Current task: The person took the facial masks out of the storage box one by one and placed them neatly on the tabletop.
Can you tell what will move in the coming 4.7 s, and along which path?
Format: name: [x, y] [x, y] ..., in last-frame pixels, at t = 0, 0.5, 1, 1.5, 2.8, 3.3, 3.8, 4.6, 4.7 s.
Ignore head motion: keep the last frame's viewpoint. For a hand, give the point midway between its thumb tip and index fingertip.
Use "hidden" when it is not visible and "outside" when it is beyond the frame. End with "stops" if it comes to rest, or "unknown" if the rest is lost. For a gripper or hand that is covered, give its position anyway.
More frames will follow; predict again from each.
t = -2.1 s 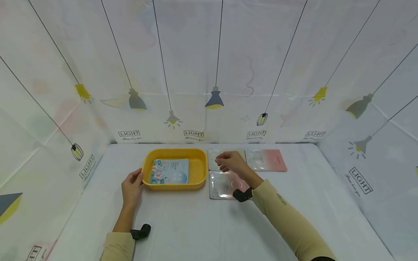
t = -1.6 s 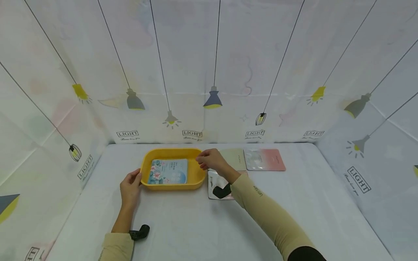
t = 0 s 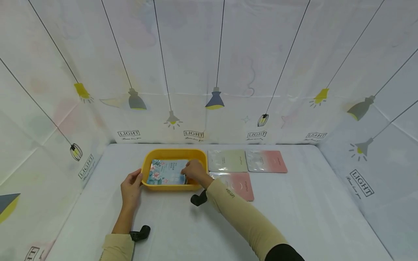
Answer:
blue floral face mask packet: [167, 172] [166, 170] [166, 170] [169, 169] [186, 165] [197, 164] [213, 162] [242, 166] [248, 167]
right hand: [190, 170] [187, 168] [185, 167] [189, 165] [206, 160] [217, 159] [234, 158] [263, 162] [269, 163]

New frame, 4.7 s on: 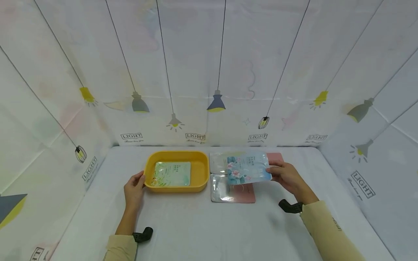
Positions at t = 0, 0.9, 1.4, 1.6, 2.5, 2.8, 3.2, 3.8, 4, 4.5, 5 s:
blue floral face mask packet: [249, 168] [275, 184] stops
right hand: [270, 164] [296, 181] [295, 185] [294, 185] [288, 177] [280, 171] [271, 164] [256, 160] [249, 158] [225, 155] [205, 157]

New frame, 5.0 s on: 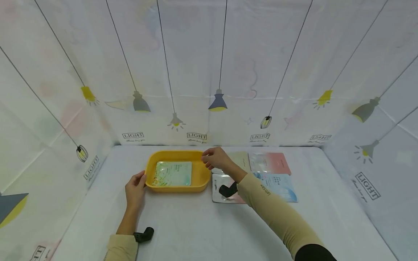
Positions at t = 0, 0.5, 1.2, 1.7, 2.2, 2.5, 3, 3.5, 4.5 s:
green floral face mask packet: [172, 174] [172, 174] [172, 173] [171, 173] [170, 173] [169, 172] [169, 171] [175, 169] [195, 166]
right hand: [206, 157] [194, 165] [191, 174] [192, 173] [190, 172] [189, 170] [189, 169] [194, 164] [217, 162]

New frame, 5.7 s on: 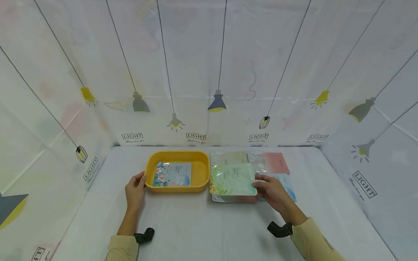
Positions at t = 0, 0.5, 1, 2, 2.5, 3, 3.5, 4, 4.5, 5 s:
green floral face mask packet: [233, 179] [235, 200] [237, 211] [238, 220] stops
right hand: [256, 179] [259, 198] [258, 211] [263, 222] [265, 219] [263, 207] [256, 187] [242, 168] [224, 161] [207, 162]

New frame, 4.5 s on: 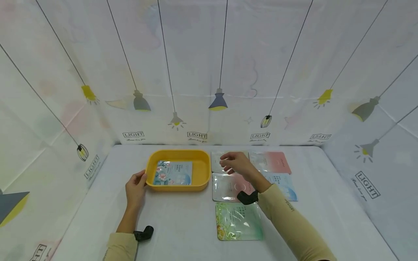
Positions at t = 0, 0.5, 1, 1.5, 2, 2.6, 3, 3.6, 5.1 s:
blue floral face mask packet: [173, 173] [173, 173] [173, 173] [174, 173] [173, 173] [170, 173] [170, 172] [170, 171] [187, 163]
right hand: [225, 160] [207, 161] [193, 166] [190, 171] [190, 174] [192, 172] [192, 170] [191, 168] [206, 157]

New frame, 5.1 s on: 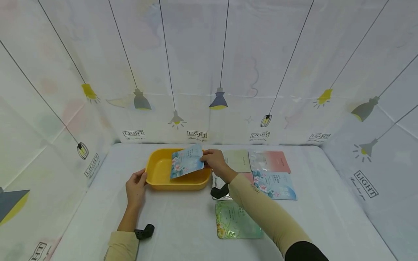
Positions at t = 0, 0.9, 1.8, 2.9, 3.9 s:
blue floral face mask packet: [187, 162] [212, 161] [252, 184] [282, 216] [280, 218]
right hand: [206, 156] [233, 156] [274, 178] [304, 213] [304, 211]

